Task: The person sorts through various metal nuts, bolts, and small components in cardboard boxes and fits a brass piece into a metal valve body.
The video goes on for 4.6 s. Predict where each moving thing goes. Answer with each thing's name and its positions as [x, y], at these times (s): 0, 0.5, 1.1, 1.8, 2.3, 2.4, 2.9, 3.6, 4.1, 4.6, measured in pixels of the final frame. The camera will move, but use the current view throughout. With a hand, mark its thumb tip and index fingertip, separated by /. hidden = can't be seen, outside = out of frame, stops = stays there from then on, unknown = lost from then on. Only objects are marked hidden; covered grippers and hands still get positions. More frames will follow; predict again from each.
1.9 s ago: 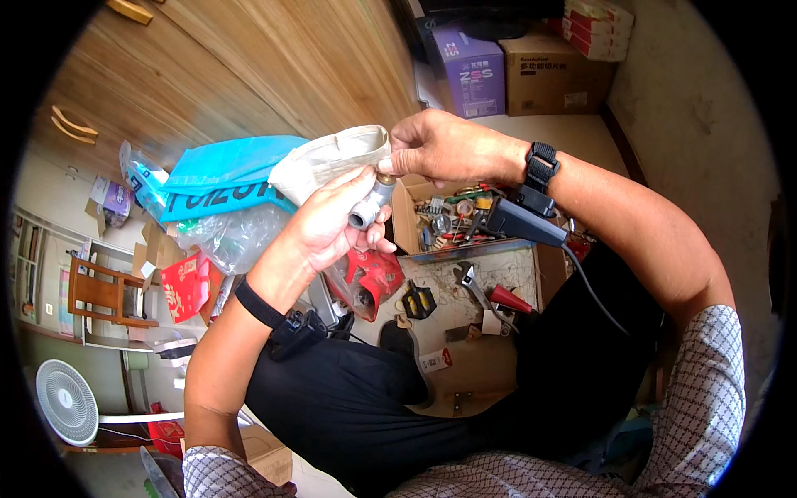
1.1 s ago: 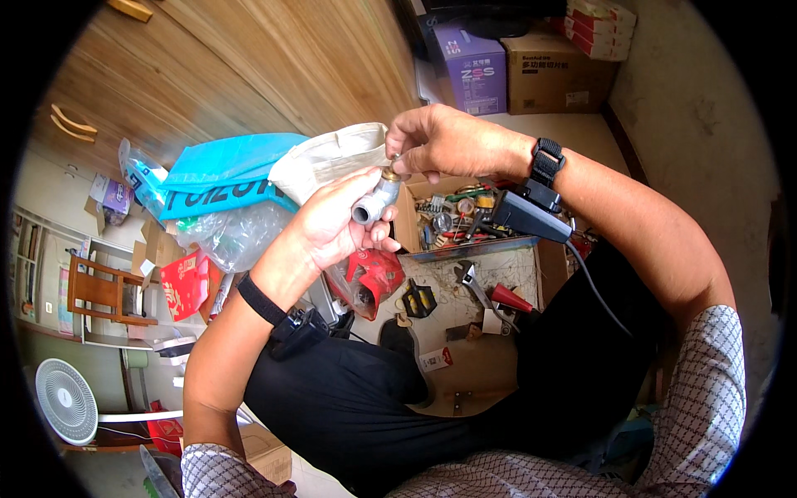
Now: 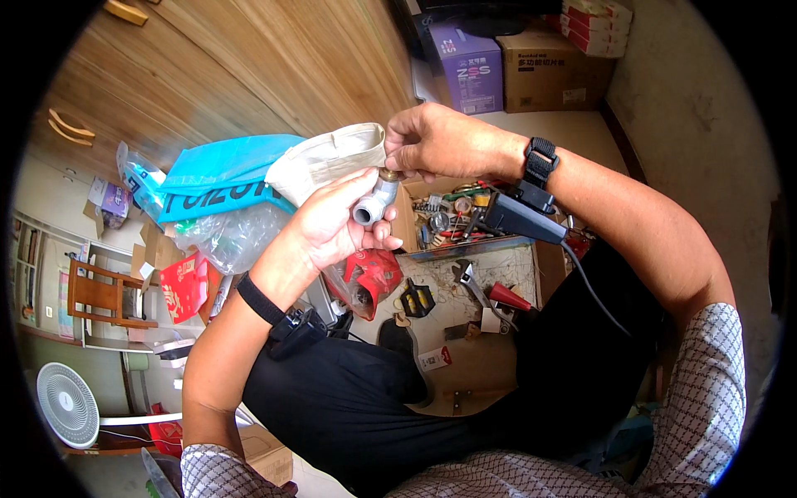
left hand: [368, 169]/[386, 184] [372, 169]/[391, 179] [371, 171]/[398, 179] [373, 172]/[396, 183] [376, 173]/[397, 184] [375, 172]/[397, 183] [372, 167]/[403, 176] stops
right hand: [387, 161]/[400, 165] [383, 131]/[401, 156] [386, 149]/[401, 157] [392, 157]/[403, 164] [398, 163]/[405, 171] [404, 163]/[406, 171] [397, 150]/[400, 156] [400, 144]/[401, 148] stops

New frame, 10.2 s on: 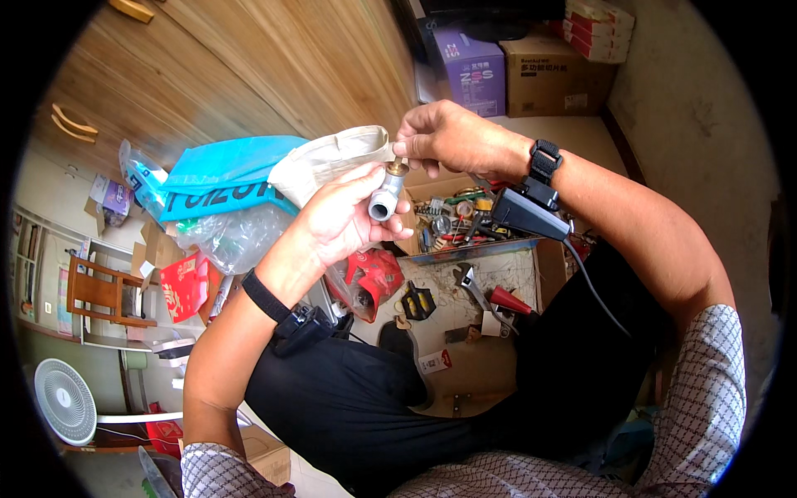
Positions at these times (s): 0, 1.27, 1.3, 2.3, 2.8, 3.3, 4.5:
silver metal valve body: [386, 197] [391, 206] [389, 205] [390, 201] [393, 204] [390, 207] [376, 231]
brass valve cartridge: [397, 167] [404, 177] [400, 176] [400, 175] [404, 177] [404, 180] [379, 209]
left hand: [376, 166]/[398, 173] [385, 174]/[402, 181] [385, 173]/[400, 182] [383, 174]/[397, 182] [389, 173]/[399, 182] [391, 174]/[401, 182] [367, 206]/[380, 214]
right hand: [394, 147]/[403, 155] [402, 166]/[408, 167] [402, 165]/[408, 167] [398, 164]/[410, 171] [394, 161]/[411, 167] [396, 163]/[409, 169] [364, 194]/[384, 206]

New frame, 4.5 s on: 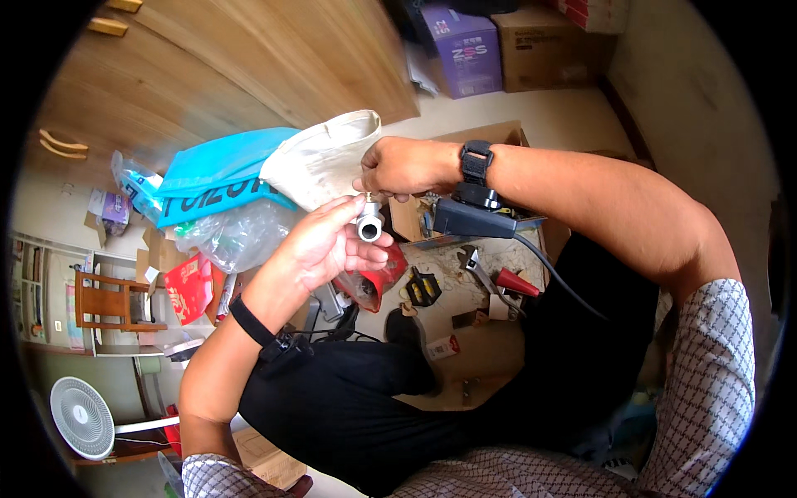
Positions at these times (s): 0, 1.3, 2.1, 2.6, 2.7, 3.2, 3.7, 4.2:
flat notched metal spanner: hidden [495, 148] [479, 111] hidden hidden hidden hidden hidden
left hand: [358, 196]/[373, 203] [334, 179]/[329, 173] [476, 118]/[479, 135] [435, 200]/[433, 201] [420, 212]/[418, 213] [418, 230]/[422, 232] [432, 234]/[435, 231] [416, 246]/[419, 242]
right hand: [354, 184]/[377, 194] [467, 101]/[447, 98] [461, 55]/[445, 56] [711, 79]/[694, 68] [692, 154]/[684, 156] [635, 275]/[634, 273] [589, 252]/[592, 253] [600, 247]/[602, 252]

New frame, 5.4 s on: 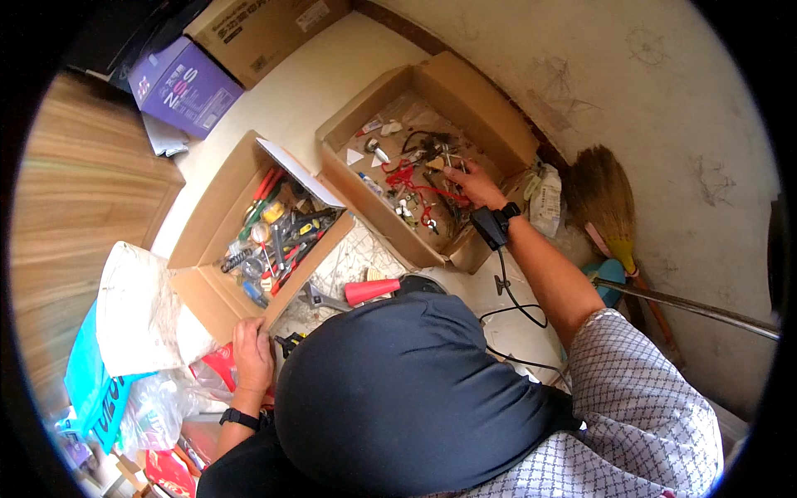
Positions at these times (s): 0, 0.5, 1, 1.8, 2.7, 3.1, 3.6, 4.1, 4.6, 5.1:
bunch of small steel wrenches: [448, 162] [490, 124] [331, 123] [376, 201] [403, 265] [404, 263] [331, 242] [247, 289] [272, 290] hidden
chrome faucet handle with round cap: [375, 149] [375, 149] [375, 149] [375, 149] [375, 149] [375, 149] [375, 149] [375, 149] [376, 150] [392, 171]
left hand: [262, 333]/[260, 320] [270, 332]/[265, 318] [276, 329]/[270, 316] [381, 247]/[384, 208] [412, 246]/[413, 240] [392, 254]/[391, 247] [312, 238]/[310, 232] [244, 280]/[242, 281] [262, 294]/[262, 290] [263, 246]/[261, 234]
right hand: [446, 169]/[445, 170] [487, 125]/[481, 129] [350, 120]/[347, 129] [391, 238]/[388, 222] [413, 265]/[402, 222] [425, 286]/[408, 258] [446, 218]/[442, 214] [441, 172]/[440, 165] [389, 155]/[388, 150] [411, 176]/[414, 176]

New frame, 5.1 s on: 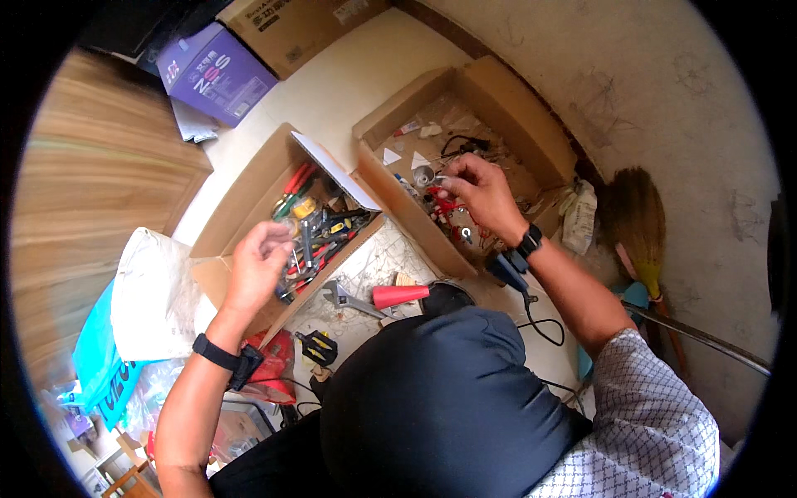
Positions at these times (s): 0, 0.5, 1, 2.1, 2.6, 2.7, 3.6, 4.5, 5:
chrome faucet handle with round cap: [428, 177] [350, 237] [333, 239] [141, 220] hidden hidden hidden hidden hidden
slim metal lever handle: [442, 169] [442, 169] [442, 169] [442, 169] [442, 169] [442, 169] [447, 164] [376, 236] [373, 243]
left hand: [289, 245]/[287, 232] [352, 255]/[346, 224] [326, 236]/[329, 229] [134, 228]/[133, 219] [121, 280]/[123, 280] [123, 268]/[123, 262] [257, 268]/[260, 266] [358, 252]/[363, 241] [359, 247]/[360, 241]
right hand: [446, 182]/[449, 183] [374, 232]/[368, 228] [369, 229]/[359, 224] [409, 219]/[407, 225] [502, 187]/[502, 184] [493, 183]/[492, 178] [457, 167]/[452, 158] [392, 237]/[379, 220] [391, 241]/[375, 222]

